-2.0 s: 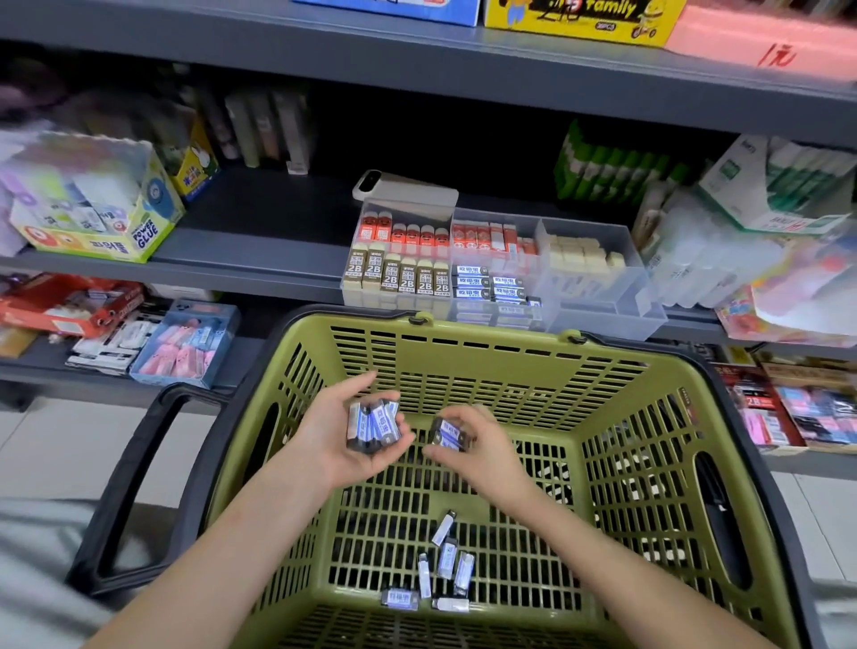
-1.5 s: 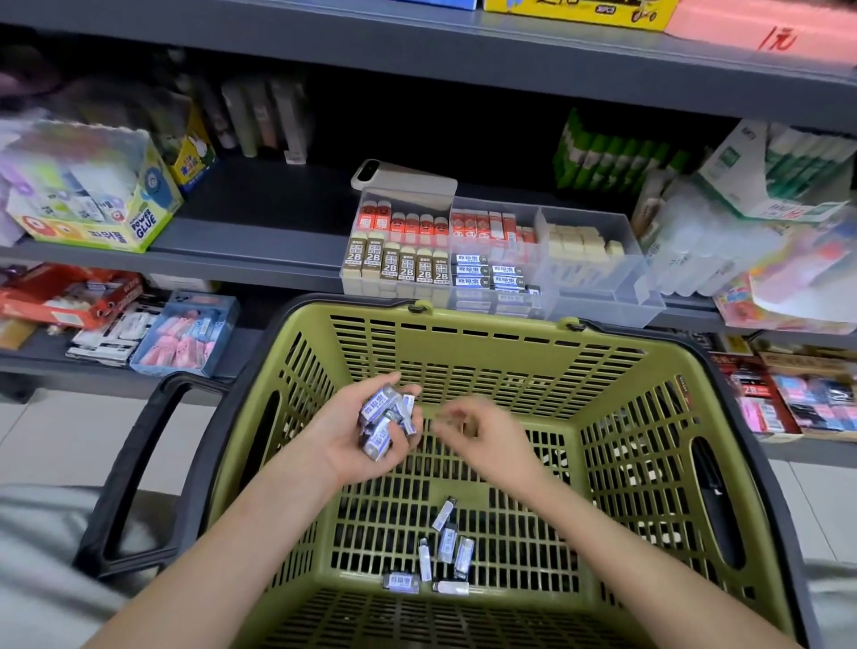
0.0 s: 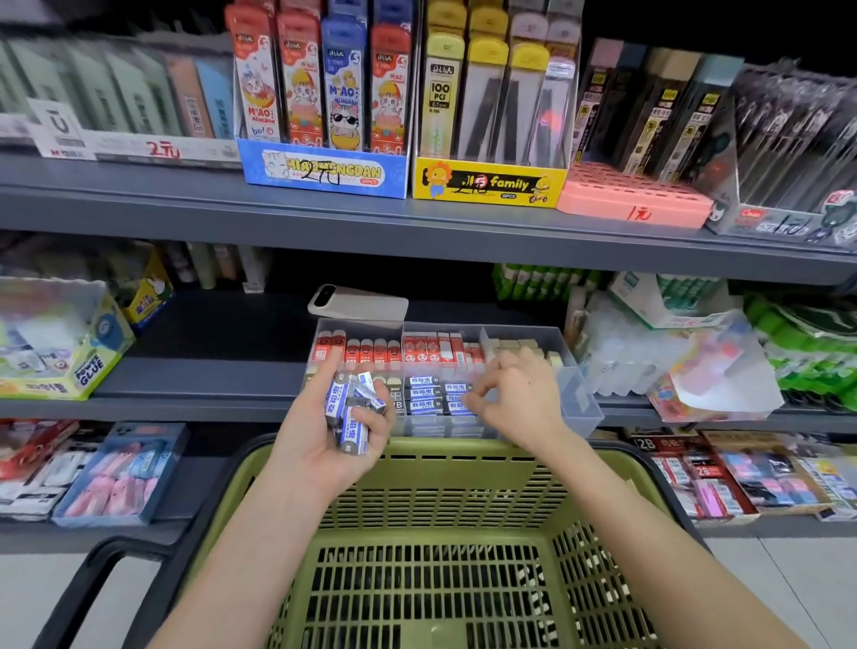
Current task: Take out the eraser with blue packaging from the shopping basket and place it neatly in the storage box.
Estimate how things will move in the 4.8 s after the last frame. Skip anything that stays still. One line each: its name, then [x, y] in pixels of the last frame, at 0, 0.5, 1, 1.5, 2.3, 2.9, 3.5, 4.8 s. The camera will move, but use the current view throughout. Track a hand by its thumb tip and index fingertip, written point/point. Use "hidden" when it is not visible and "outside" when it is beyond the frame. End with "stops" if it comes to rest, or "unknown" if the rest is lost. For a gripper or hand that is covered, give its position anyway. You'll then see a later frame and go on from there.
bunch of blue-wrapped erasers: [352, 408] [368, 400] [379, 402] [361, 403] [377, 399] [374, 401] [390, 403] [391, 408]
blue-wrapped eraser: hidden [383, 405] [467, 370] [458, 392] [461, 392] [461, 392] hidden hidden
blue-wrapped eraser: hidden hidden hidden hidden [461, 349] [458, 377] stops
left hand: [346, 340]/[375, 366] [357, 342]/[384, 356] [371, 355]/[393, 359] [352, 355]/[372, 359] [375, 356]/[392, 357] [376, 357]/[390, 356] [396, 361]/[409, 368] [405, 367]/[418, 377]
right hand: [463, 387]/[471, 394] [376, 416]/[395, 432] [454, 386]/[456, 386] [463, 369]/[463, 381] [465, 355]/[472, 349] [462, 382]/[476, 372] [469, 369]/[473, 373] [477, 382]/[477, 383]

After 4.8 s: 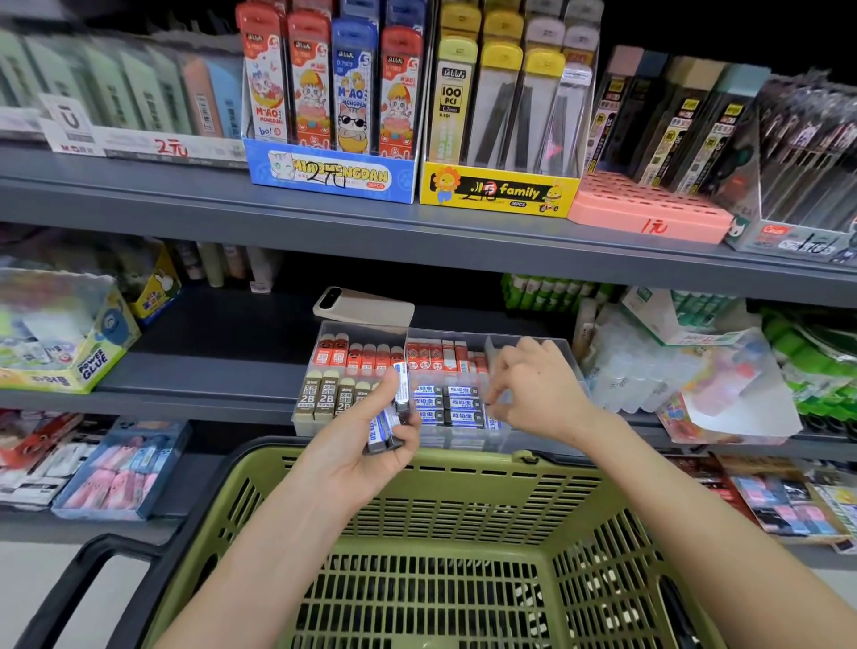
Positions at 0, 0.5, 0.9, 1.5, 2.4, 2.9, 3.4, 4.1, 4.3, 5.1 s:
bunch of blue-wrapped erasers: [388, 418] [398, 431] [335, 398] [354, 395] [396, 396] [370, 406] [385, 406] hidden hidden hidden
blue-wrapped eraser: [400, 384] [428, 407] [429, 407] hidden hidden hidden hidden hidden hidden hidden
left hand: [404, 376]/[419, 386] [433, 389]/[442, 398] [350, 362]/[370, 362] [359, 358]/[368, 357] [433, 394]/[434, 398] [378, 393]/[375, 381] [396, 393]/[385, 385] [412, 452]/[409, 424] [397, 450]/[395, 429] outside
right hand: [480, 393]/[480, 394] [426, 397]/[419, 385] [433, 391]/[447, 390] [402, 384]/[398, 402] [426, 371]/[429, 367] [408, 396]/[417, 389] [431, 360]/[419, 371] [443, 374]/[437, 381] [448, 380]/[446, 380] outside

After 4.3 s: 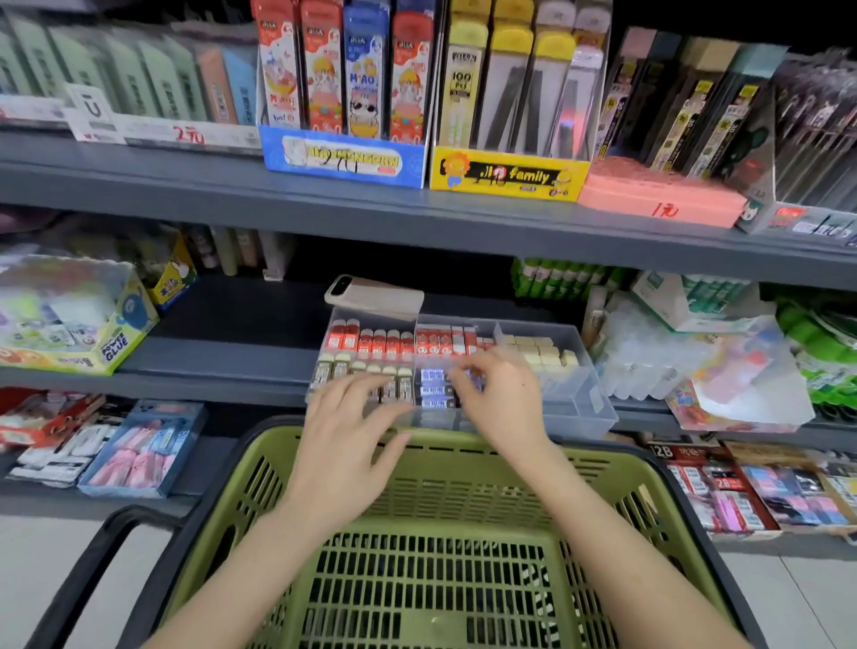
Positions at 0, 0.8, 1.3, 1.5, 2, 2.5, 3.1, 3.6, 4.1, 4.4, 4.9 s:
bunch of blue-wrapped erasers: hidden outside [380, 624] [368, 626] [369, 621] [333, 552] [329, 541] [375, 414] [357, 380] [372, 379] [413, 398]
blue-wrapped eraser: hidden outside outside outside outside outside [391, 548] hidden hidden hidden hidden
blue-wrapped eraser: hidden outside outside outside outside outside [410, 521] [468, 361] [432, 367] [432, 366] [439, 365]
blue-wrapped eraser: hidden hidden hidden hidden hidden hidden hidden hidden hidden [385, 360] [486, 357]
left hand: [407, 430]/[405, 411] outside [380, 618]/[394, 603] [381, 595]/[386, 607] [394, 591]/[398, 620] [364, 528]/[377, 525] [379, 518]/[379, 509] [404, 394]/[393, 393] [387, 357]/[378, 375] [397, 361]/[393, 367] [443, 361]/[444, 360]
right hand: [457, 364]/[455, 364] outside outside/[426, 588] outside/[410, 593] [395, 615]/[398, 596] outside [391, 539]/[382, 534] [468, 365]/[458, 338] [428, 354]/[438, 357] [440, 348]/[453, 354] [491, 360]/[498, 354]

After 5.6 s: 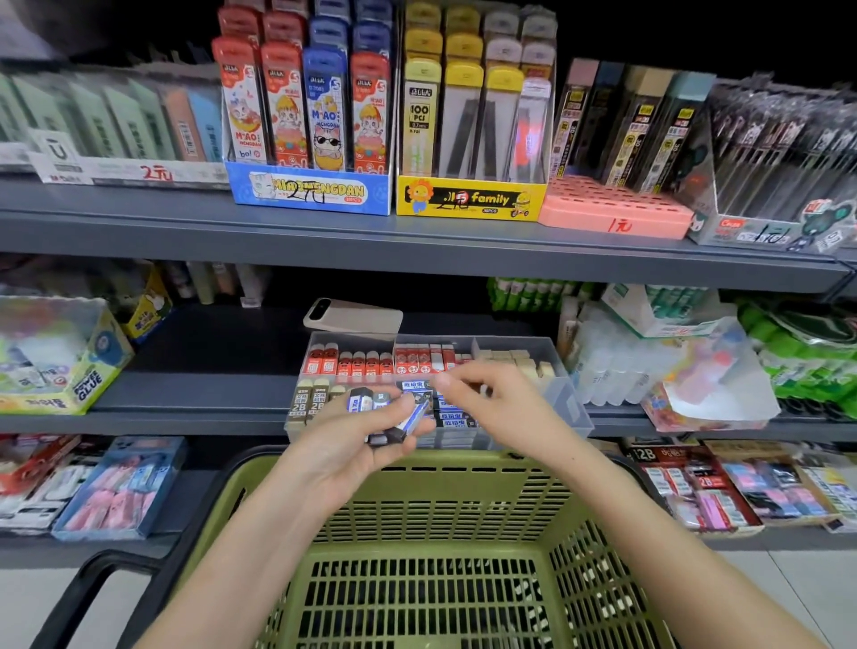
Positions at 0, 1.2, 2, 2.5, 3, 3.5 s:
bunch of blue-wrapped erasers: [388, 415] [370, 405] [372, 407] [382, 395] hidden hidden
blue-wrapped eraser: hidden [411, 389] [460, 369] [450, 394] hidden hidden
blue-wrapped eraser: hidden hidden hidden hidden [415, 388] [459, 379]
left hand: [417, 406]/[413, 395] [410, 381]/[415, 383] [378, 379]/[391, 391] [380, 380]/[386, 369] [398, 382]/[395, 375] [455, 436]/[448, 391]
right hand: [430, 376]/[421, 394] [406, 399]/[403, 391] [466, 369]/[467, 365] [448, 375]/[463, 381] [433, 377]/[426, 380] [467, 362]/[469, 366]

